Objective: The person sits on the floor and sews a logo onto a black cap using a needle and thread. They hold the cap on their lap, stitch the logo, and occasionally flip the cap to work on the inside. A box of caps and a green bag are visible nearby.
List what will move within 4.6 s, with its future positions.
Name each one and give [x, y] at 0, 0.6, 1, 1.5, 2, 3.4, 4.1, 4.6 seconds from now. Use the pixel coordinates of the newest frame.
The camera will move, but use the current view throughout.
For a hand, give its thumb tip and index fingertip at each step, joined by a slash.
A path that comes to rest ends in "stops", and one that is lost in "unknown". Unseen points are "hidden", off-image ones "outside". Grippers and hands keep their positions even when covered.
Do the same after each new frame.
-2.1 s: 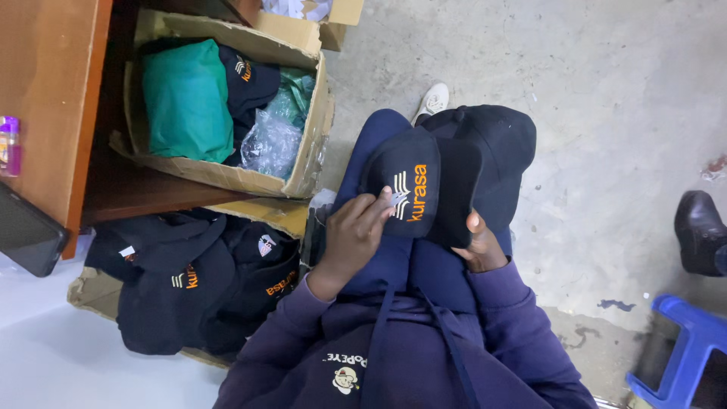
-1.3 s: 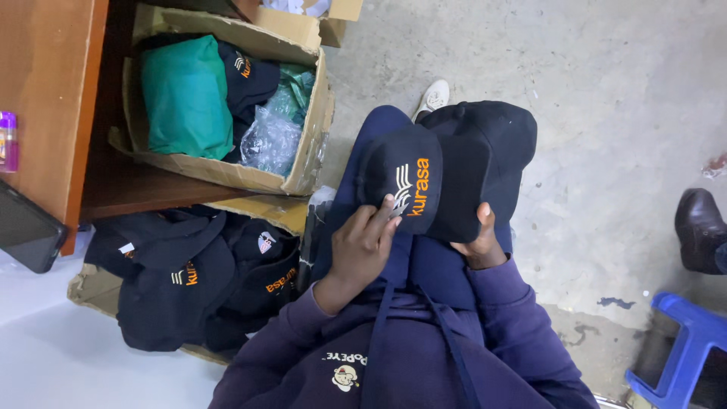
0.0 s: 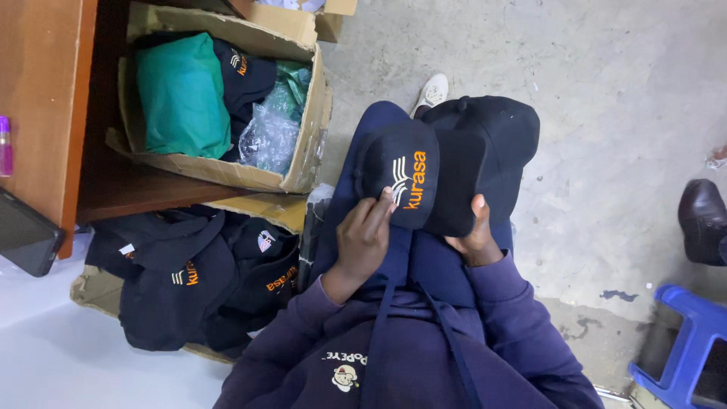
black cap with orange kurasa logo: [418, 177] [407, 180] [405, 182] [405, 180] [404, 179] [402, 178] [406, 178] [410, 164]
small metal thread snips: [390, 207] [401, 213] [404, 213] [402, 216] [401, 210] [411, 202] [404, 200] [400, 190]
left hand: [395, 212]/[394, 198] [402, 226]/[399, 212] [403, 226]/[402, 211] [400, 230]/[399, 215] [401, 226]/[402, 211] [409, 216]/[411, 200] [402, 213]/[404, 200] [404, 207]/[399, 187]
right hand: [484, 203]/[443, 186] [466, 189]/[422, 185] [464, 185]/[426, 173] [463, 186]/[424, 176] [463, 186]/[427, 175] [447, 202]/[417, 176] [455, 205]/[418, 176] [429, 261]/[424, 184]

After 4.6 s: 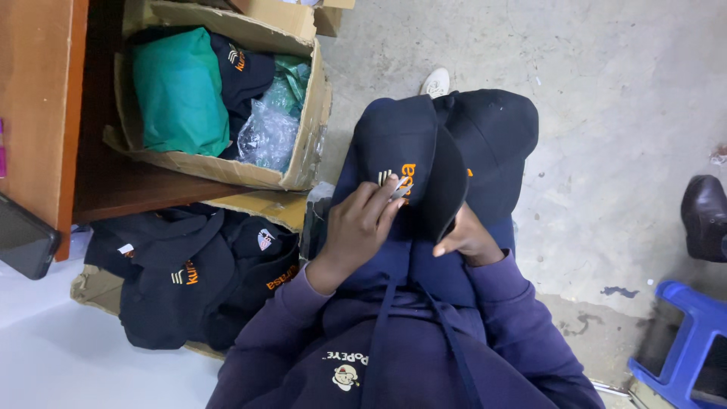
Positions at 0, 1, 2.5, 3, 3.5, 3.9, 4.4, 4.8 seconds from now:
black cap with orange kurasa logo: [409, 162] [407, 164] [410, 169] [404, 168] [407, 169] [408, 170] [409, 168] [311, 191]
small metal thread snips: [399, 190] [401, 197] hidden [387, 195] [399, 196] [401, 193] [336, 191] hidden
left hand: [403, 207]/[398, 187] [399, 212]/[398, 196] [368, 187]/[383, 174] [401, 201]/[379, 167] [397, 214]/[403, 193] [397, 210]/[404, 197] [362, 189]/[335, 165] [278, 209]/[275, 193]
right hand: [429, 261]/[424, 182] [442, 243]/[429, 167] [465, 200]/[439, 179] [467, 192]/[432, 177] [458, 194]/[427, 174] [456, 197]/[427, 173] [490, 198]/[453, 177] [475, 179]/[419, 177]

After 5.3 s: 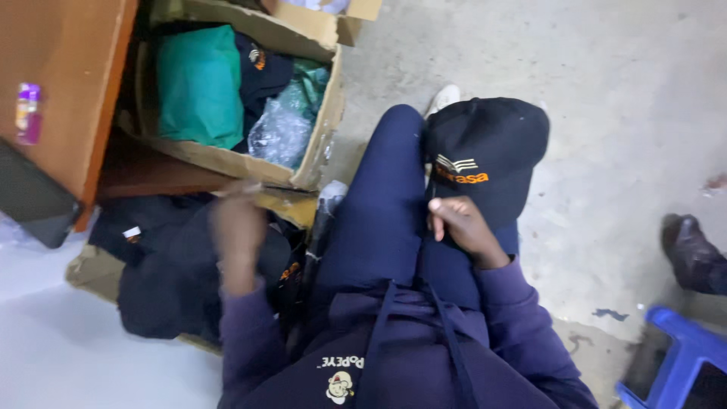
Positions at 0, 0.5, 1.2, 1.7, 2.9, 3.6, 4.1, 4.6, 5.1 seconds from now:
black cap with orange kurasa logo: [484, 159] [483, 159] [453, 160] [464, 159] [478, 184] [445, 183] stops
small metal thread snips: hidden hidden [371, 119] [388, 137] [405, 145] [394, 206] [398, 206] [399, 206] [406, 206]
left hand: [255, 205]/[256, 209] [453, 114]/[459, 104] [380, 130]/[378, 140] [394, 146]/[393, 151] [403, 160]/[403, 158] [389, 220]/[394, 194] [398, 215]/[405, 200] [396, 212]/[407, 198] [407, 220]/[408, 199]
right hand: [430, 207]/[435, 241] [537, 192]/[523, 200] [533, 188]/[512, 178] [517, 202]/[490, 179] [522, 241]/[515, 211] [507, 194]/[464, 169] [508, 199]/[471, 178] [510, 200]/[472, 179] [508, 203]/[467, 183]

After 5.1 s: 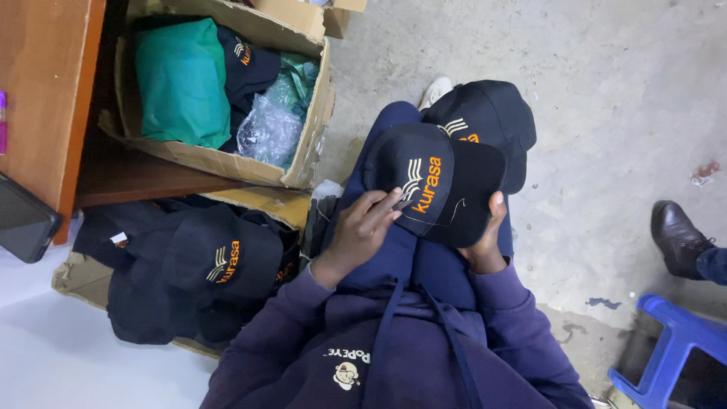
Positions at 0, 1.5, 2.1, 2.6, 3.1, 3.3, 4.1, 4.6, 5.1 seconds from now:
right hand: [502, 200]/[460, 180] [502, 203]/[450, 173] [502, 205]/[451, 172] [504, 208]/[457, 175] [500, 210]/[454, 174] [500, 216]/[454, 190] [502, 214]/[452, 189] [508, 204]/[447, 174] [490, 218]/[451, 195]

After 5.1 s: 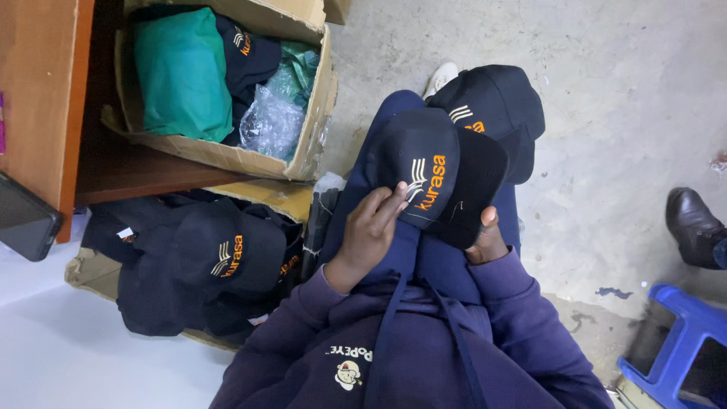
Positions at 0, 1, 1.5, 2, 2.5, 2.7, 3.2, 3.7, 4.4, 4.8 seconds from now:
black cap with orange kurasa logo: [438, 177] [436, 178] [435, 178] [429, 180] [428, 179] [428, 180] [429, 180] [424, 178] stops
small metal thread snips: [406, 198] [403, 196] [405, 196] [401, 192] [399, 192] [403, 195] [401, 196] [404, 208] [413, 212] [412, 213]
left hand: [405, 210]/[408, 191] [403, 209]/[407, 195] [401, 210]/[406, 201] [394, 203]/[398, 200] [392, 207]/[400, 196] [399, 208]/[407, 195] [401, 208]/[404, 199] [404, 222]/[404, 207] [414, 224]/[412, 210] [411, 225]/[411, 214]
right hand: [495, 212]/[455, 188] [495, 209]/[442, 172] [493, 214]/[447, 186] [498, 200]/[435, 171] [500, 199]/[452, 178] [494, 208]/[444, 166] [489, 213]/[447, 162] [493, 196]/[447, 173] [484, 188]/[431, 176] [483, 189]/[433, 174]

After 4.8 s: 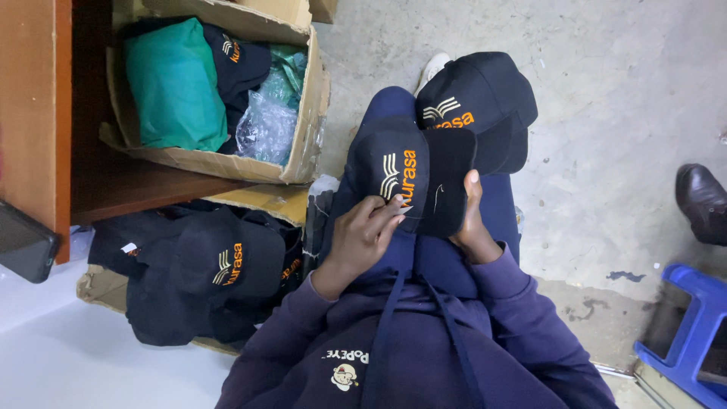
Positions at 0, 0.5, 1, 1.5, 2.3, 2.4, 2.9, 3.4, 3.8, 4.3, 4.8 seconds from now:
right hand: [474, 180]/[423, 168] [474, 183]/[426, 170] [474, 181]/[423, 170] [472, 181]/[422, 171] [470, 192]/[422, 176] [466, 195]/[420, 182] [456, 198]/[432, 172] stops

